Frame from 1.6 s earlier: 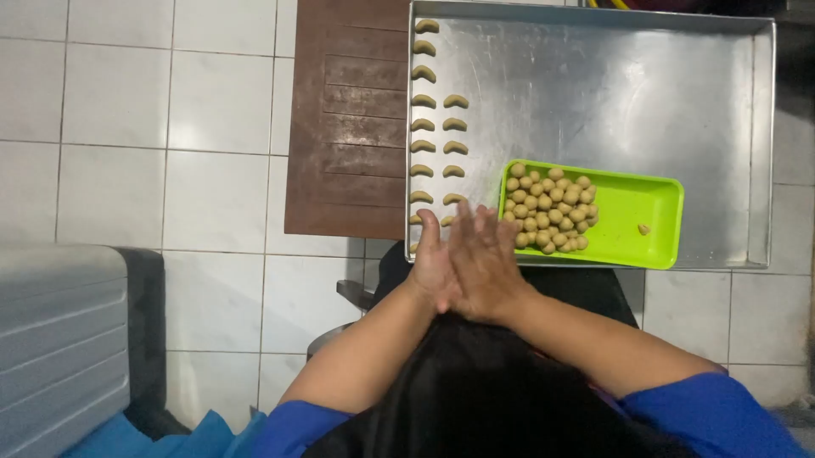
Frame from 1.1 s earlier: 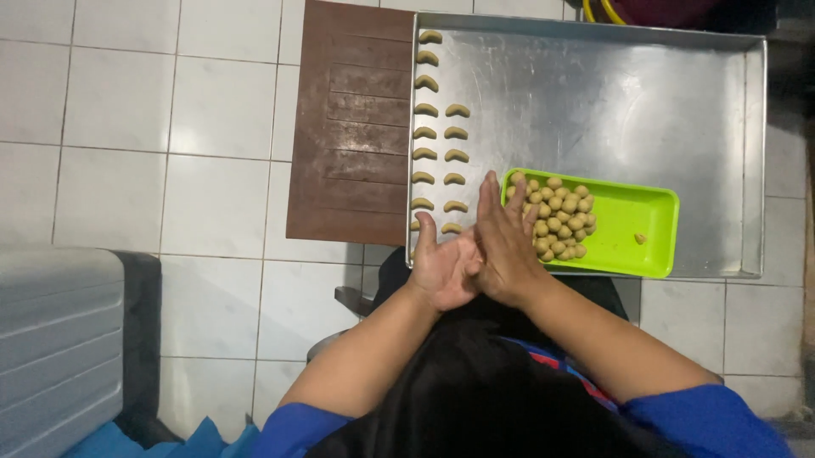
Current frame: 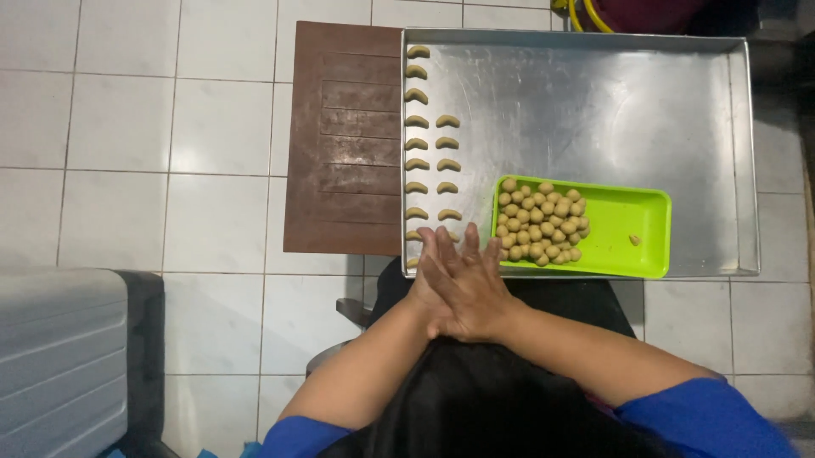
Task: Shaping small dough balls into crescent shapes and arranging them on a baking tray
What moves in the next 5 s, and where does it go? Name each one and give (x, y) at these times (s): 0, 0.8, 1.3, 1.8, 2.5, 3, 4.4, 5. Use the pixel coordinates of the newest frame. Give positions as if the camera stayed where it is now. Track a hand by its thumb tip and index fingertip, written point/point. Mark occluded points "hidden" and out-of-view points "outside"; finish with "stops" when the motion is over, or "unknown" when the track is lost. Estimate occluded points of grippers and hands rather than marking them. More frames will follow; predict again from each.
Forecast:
left hand: (428, 336)/(420, 253) (414, 218)/(502, 221) (412, 219)/(500, 219) (425, 222)/(502, 221) (408, 219)/(492, 216) (427, 303)/(430, 221) (405, 214)/(495, 215) (409, 222)/(467, 198)
right hand: (451, 262)/(469, 200) (424, 335)/(420, 253) (444, 268)/(470, 201) (445, 257)/(472, 188) (447, 257)/(462, 185) (435, 299)/(447, 213) (435, 300)/(446, 224) (429, 312)/(449, 218)

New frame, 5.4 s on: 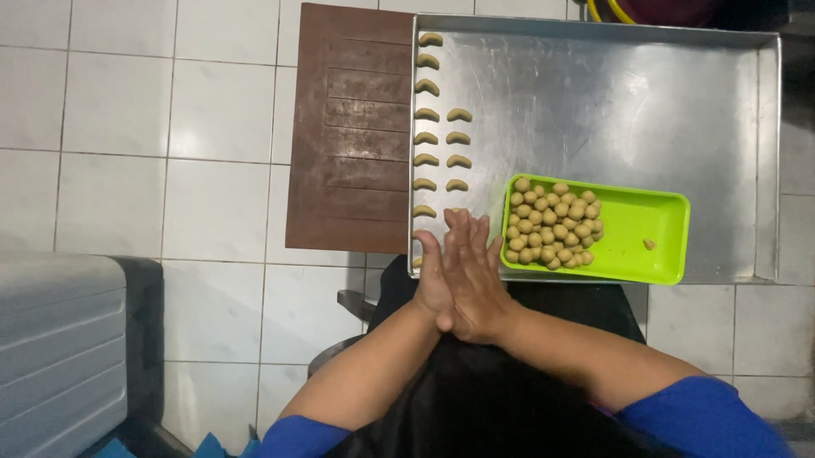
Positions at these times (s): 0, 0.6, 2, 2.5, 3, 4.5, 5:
small dough piece: hidden hidden (480, 216) (459, 84) stops
left hand: (411, 222)/(486, 193) (415, 226)/(478, 195) (432, 215)/(437, 202) (427, 218)/(436, 212) (428, 218)/(440, 215) (448, 217)/(466, 218) (429, 208)/(491, 215)
right hand: (434, 330)/(448, 232) (443, 257)/(468, 188) (485, 223)/(484, 213) (460, 93)/(464, 91) (460, 95)/(461, 88) (567, 222)/(568, 207) (475, 255)/(466, 209)

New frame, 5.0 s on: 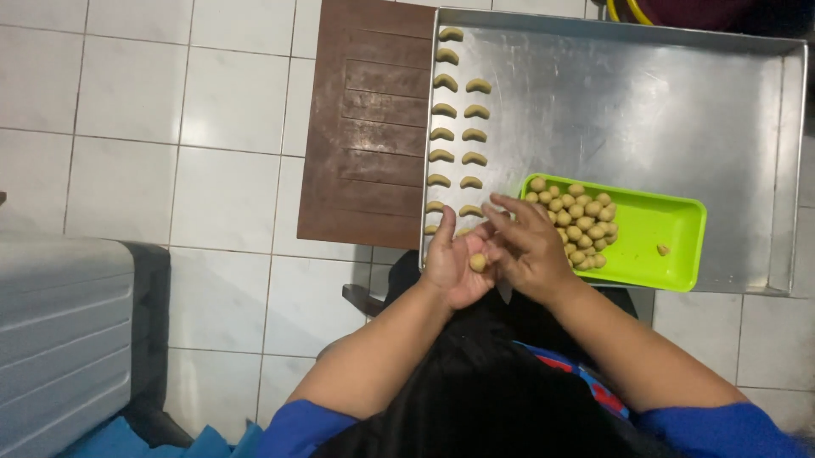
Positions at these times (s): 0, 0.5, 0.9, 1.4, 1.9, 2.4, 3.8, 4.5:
left hand: (443, 207)/(506, 216) (439, 307)/(458, 199) (438, 340)/(451, 224) (430, 206)/(516, 206) (447, 222)/(504, 217) (444, 218)/(489, 183) (444, 326)/(452, 231) (450, 209)/(508, 179)
right hand: (491, 256)/(482, 210) (453, 287)/(471, 197) (451, 288)/(485, 203) (451, 310)/(483, 214) (482, 245)/(524, 172) (445, 294)/(481, 199) (458, 286)/(490, 198) (451, 287)/(490, 196)

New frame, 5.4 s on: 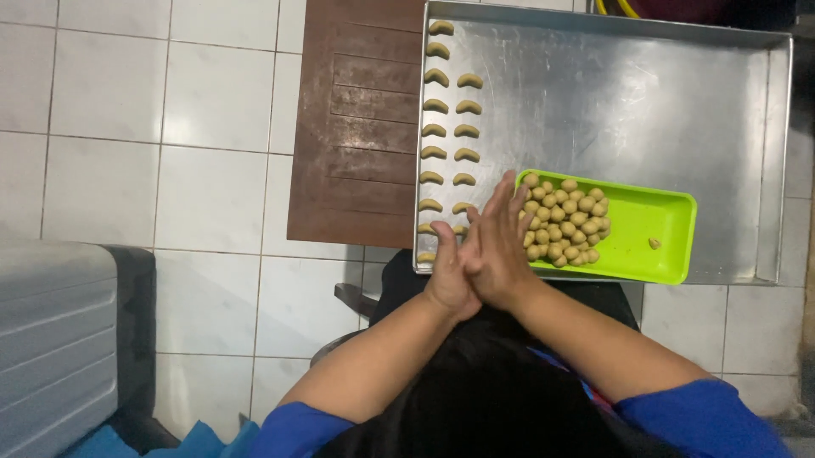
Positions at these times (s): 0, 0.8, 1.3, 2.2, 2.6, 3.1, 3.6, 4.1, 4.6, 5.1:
small dough piece: hidden (478, 263) (487, 263) (475, 251) (456, 255) stops
left hand: (420, 212)/(508, 185) (424, 208)/(519, 212) (422, 214)/(486, 207) (396, 182)/(405, 168) (403, 184)/(410, 173) (405, 185)/(413, 175) (411, 187)/(420, 178) (407, 188)/(416, 179) (408, 189)/(417, 181) (420, 189)/(427, 179)
right hand: (470, 265)/(503, 183) (526, 242)/(505, 161) (480, 269)/(481, 249) (478, 253)/(478, 242) (463, 261)/(462, 250) (467, 248)/(467, 239) (463, 238)/(465, 234) (521, 219)/(523, 207) (573, 192)/(591, 178) (565, 190)/(584, 173)

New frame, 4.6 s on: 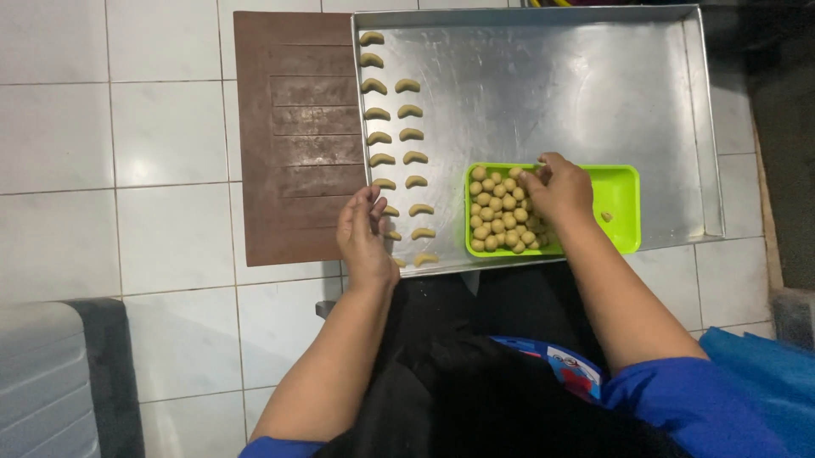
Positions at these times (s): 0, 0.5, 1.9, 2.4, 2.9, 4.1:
left hand: (359, 198)/(368, 189) (370, 197)/(377, 186) (383, 218)/(459, 201) (379, 216)/(456, 191) (370, 219)/(455, 195) (369, 212)/(467, 186)
right hand: (525, 178)/(540, 162) (516, 177)/(533, 158) (409, 291)/(427, 187) (402, 339)/(401, 240) (415, 281)/(440, 185) (412, 266)/(441, 182)

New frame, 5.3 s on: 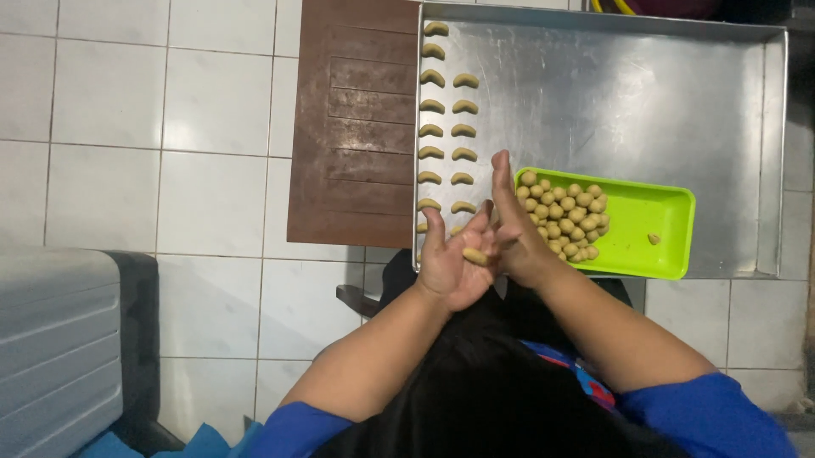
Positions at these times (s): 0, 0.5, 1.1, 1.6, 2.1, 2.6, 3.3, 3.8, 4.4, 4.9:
small dough piece: (475, 256) (476, 253) (476, 215) (476, 65) (468, 59) (462, 61) (464, 56) stops
small dough piece: hidden hidden hidden hidden hidden hidden hidden hidden (590, 203) (519, 224)
left hand: (417, 209)/(494, 199) (437, 209)/(457, 184) (446, 208)/(433, 183) (449, 209)/(440, 195) (447, 209)/(442, 198) (452, 207)/(445, 197) (447, 205)/(446, 197) (449, 208)/(448, 197) (452, 202)/(454, 195) (453, 199)/(487, 198)
right hand: (516, 237)/(500, 154) (478, 260)/(472, 244) (478, 216)/(478, 206) (479, 69)/(481, 61) (466, 70)/(472, 52) (463, 65)/(462, 54) (440, 65)/(441, 59) (537, 123)/(535, 108) (591, 205)/(594, 192) (517, 230)/(523, 210)

